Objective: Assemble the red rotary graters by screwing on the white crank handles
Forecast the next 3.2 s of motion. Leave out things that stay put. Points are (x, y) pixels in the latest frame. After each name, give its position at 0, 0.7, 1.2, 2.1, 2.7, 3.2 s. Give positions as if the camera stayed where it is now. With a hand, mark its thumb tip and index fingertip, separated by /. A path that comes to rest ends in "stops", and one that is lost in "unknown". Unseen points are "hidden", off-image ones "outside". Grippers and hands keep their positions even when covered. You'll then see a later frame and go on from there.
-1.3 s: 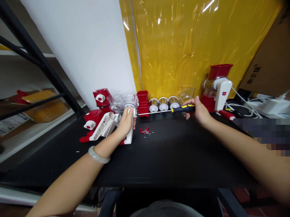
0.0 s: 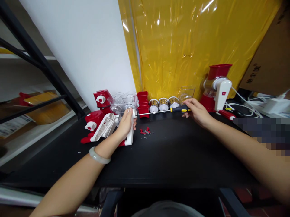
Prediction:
right hand: (183, 102)/(185, 104) (183, 102)/(186, 105) (183, 107)/(186, 102) (180, 108)/(181, 106) (182, 103)/(181, 108) (182, 105)/(183, 105)

